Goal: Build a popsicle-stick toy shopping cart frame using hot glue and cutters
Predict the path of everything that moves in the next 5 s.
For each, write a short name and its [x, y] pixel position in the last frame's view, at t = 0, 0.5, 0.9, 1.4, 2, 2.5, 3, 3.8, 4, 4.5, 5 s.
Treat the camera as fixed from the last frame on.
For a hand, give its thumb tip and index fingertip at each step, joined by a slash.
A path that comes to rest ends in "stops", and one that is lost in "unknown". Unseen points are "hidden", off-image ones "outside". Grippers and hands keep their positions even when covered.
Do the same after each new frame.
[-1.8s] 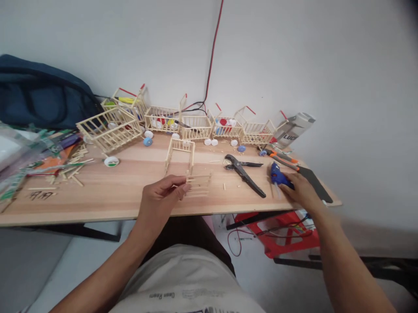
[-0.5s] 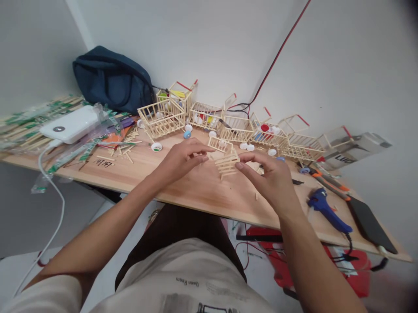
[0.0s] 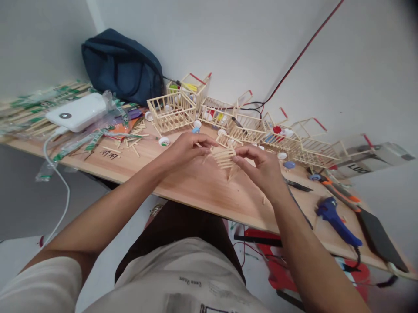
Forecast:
small slatted wooden stick panel: [224, 157] [217, 165] [216, 166] [217, 166] [217, 165] [217, 164] [220, 163] [217, 163] stops
right hand: [234, 158]/[233, 158] [224, 162]/[225, 166] [221, 164]/[221, 167] stops

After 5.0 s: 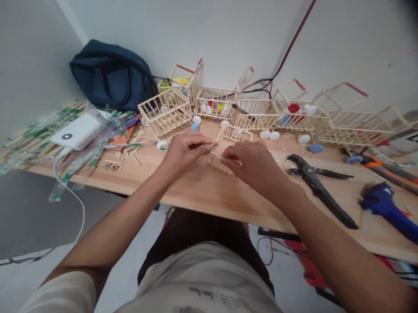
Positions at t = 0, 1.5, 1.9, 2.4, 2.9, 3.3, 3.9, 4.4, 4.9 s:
left hand: [215, 147]/[218, 147] [197, 147]/[205, 144] [200, 158]/[209, 159] [201, 159]/[211, 159] [202, 159]/[210, 160] stops

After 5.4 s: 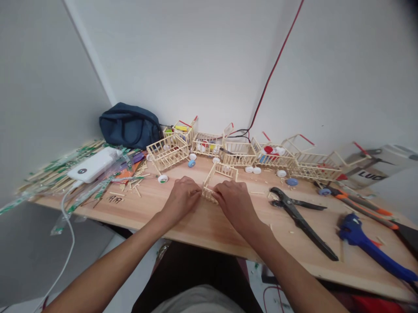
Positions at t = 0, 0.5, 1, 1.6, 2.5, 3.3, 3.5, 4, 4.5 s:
left hand: [199, 192]/[201, 198] [200, 193]/[202, 200] [203, 195]/[205, 202] [205, 197]/[206, 199] [197, 194]/[207, 195] [203, 191]/[205, 195] stops

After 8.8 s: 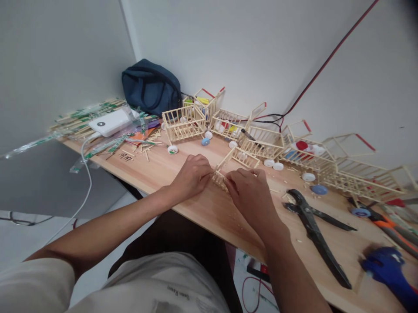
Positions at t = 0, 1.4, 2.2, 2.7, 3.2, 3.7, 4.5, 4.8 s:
right hand: [227, 179]/[226, 185] [227, 178]/[227, 185] [227, 178]/[227, 185] [227, 178]/[227, 185] [228, 177]/[227, 183] [227, 178]/[227, 185] [226, 184]/[228, 179] [249, 196]/[254, 176]

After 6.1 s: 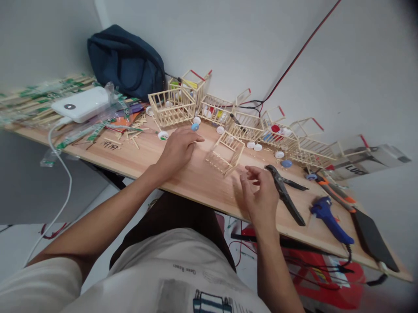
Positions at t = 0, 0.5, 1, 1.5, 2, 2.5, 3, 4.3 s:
left hand: [193, 143]/[204, 144] [193, 153]/[203, 155] [200, 157]/[205, 161] [202, 157]/[203, 163] [202, 157]/[202, 164] [202, 158]/[201, 165] [201, 159]/[202, 164] [210, 160]/[202, 166]
right hand: [244, 177]/[246, 169] [220, 166]/[225, 158] [219, 164]/[226, 167] [217, 161]/[224, 168] stops

